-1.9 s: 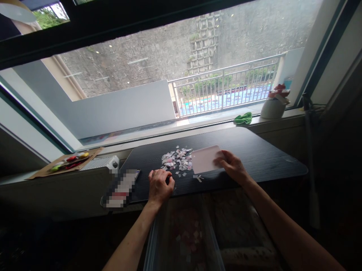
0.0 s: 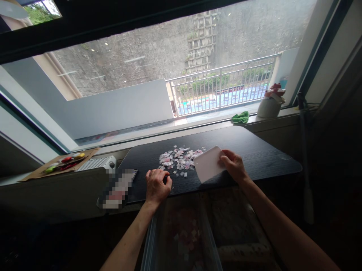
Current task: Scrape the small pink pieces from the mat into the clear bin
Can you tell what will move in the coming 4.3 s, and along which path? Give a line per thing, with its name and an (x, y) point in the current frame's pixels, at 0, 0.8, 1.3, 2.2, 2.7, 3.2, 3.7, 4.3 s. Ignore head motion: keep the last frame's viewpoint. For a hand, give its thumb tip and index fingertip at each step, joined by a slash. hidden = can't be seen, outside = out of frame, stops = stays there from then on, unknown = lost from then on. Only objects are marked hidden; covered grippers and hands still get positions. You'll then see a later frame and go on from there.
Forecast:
pale pink plastic scraper: (209, 164) (200, 162) (209, 165) (196, 160) (192, 161) (191, 162) (192, 166) (190, 172)
right hand: (221, 157)/(217, 154) (211, 158)/(209, 152) (222, 158)/(216, 153) (205, 161)/(205, 155) (199, 162)/(200, 158) (197, 164)/(199, 160) (200, 166)/(200, 162) (199, 168)/(199, 164)

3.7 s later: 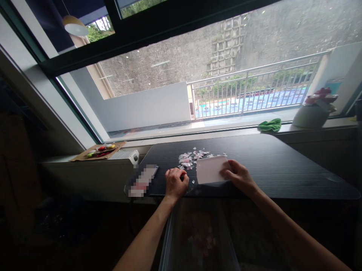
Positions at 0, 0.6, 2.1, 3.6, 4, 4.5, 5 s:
left hand: (184, 175)/(186, 177) (184, 175)/(186, 177) (184, 175)/(186, 177) (184, 175)/(186, 176) (198, 200)/(201, 193) (195, 196)/(198, 196) (194, 204)/(199, 205)

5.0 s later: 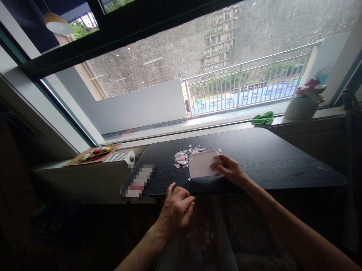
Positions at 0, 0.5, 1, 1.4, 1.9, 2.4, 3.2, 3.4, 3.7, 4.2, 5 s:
pale pink plastic scraper: (204, 164) (219, 166) (250, 166) (249, 171) (238, 157) (220, 158) (212, 161) (216, 162) (221, 162) (222, 164) (251, 167)
left hand: (191, 201)/(196, 201) (178, 172)/(181, 174) stops
right hand: (213, 165)/(212, 159) (231, 166)/(229, 160) (261, 164)/(261, 160) (260, 169)/(258, 164) (246, 159)/(247, 155) (227, 160)/(228, 156) (222, 164)/(222, 159) (223, 164)/(224, 159) (230, 163)/(230, 158) (231, 165)/(230, 160) (262, 164)/(260, 159)

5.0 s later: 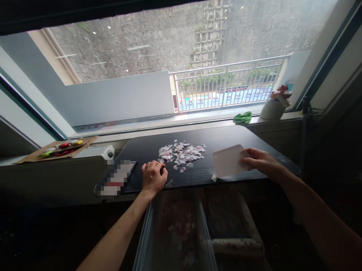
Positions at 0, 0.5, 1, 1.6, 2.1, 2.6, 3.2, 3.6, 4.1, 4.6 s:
pale pink plastic scraper: (230, 161) (225, 162) (226, 165) (204, 153) (199, 164) (204, 163) (194, 167) (194, 166) (193, 169) (197, 168)
right hand: (239, 158)/(238, 154) (232, 161)/(232, 157) (234, 162)/(234, 158) (212, 155)/(213, 151) (210, 167)/(211, 164) (213, 165)/(214, 162) (203, 168)/(204, 163) (202, 168)/(202, 163) (202, 170)/(202, 165) (205, 169)/(205, 165)

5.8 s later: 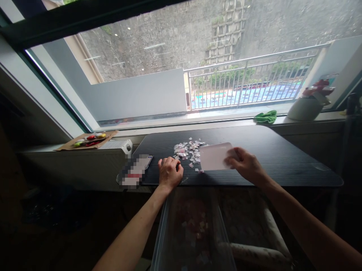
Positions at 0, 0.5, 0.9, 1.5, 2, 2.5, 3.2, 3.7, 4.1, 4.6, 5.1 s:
pale pink plastic scraper: (216, 157) (224, 154) (223, 155) (222, 159) (220, 161) (220, 162) (218, 163) (213, 157) (212, 159) (210, 163) (214, 165)
left hand: (179, 165)/(180, 165) (179, 165)/(180, 165) (179, 165)/(180, 165) (179, 165)/(182, 164) (200, 173)/(201, 171) (198, 173)/(198, 174) (176, 163)/(177, 162) stops
right hand: (226, 158)/(227, 154) (233, 157)/(234, 153) (234, 157)/(234, 154) (232, 160)/(232, 156) (228, 162)/(229, 158) (230, 164)/(230, 159) (227, 166)/(228, 162) (221, 160)/(221, 155) (220, 161)/(221, 156) (217, 164)/(218, 161) (221, 166)/(222, 162)

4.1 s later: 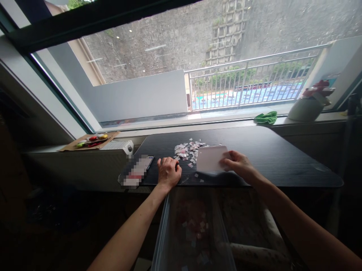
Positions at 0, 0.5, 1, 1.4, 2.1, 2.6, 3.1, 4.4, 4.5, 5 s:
pale pink plastic scraper: (212, 160) (210, 164) (214, 166) (214, 167) (213, 166) (206, 168) (213, 158) (210, 155) (207, 154) (210, 163)
right hand: (221, 162)/(221, 156) (218, 165)/(218, 161) (221, 167)/(222, 162) (223, 168)/(224, 164) (220, 167)/(221, 163) (215, 169)/(216, 164) (220, 161)/(221, 157) (216, 157)/(217, 153) (215, 155)/(216, 152) (219, 164)/(220, 160)

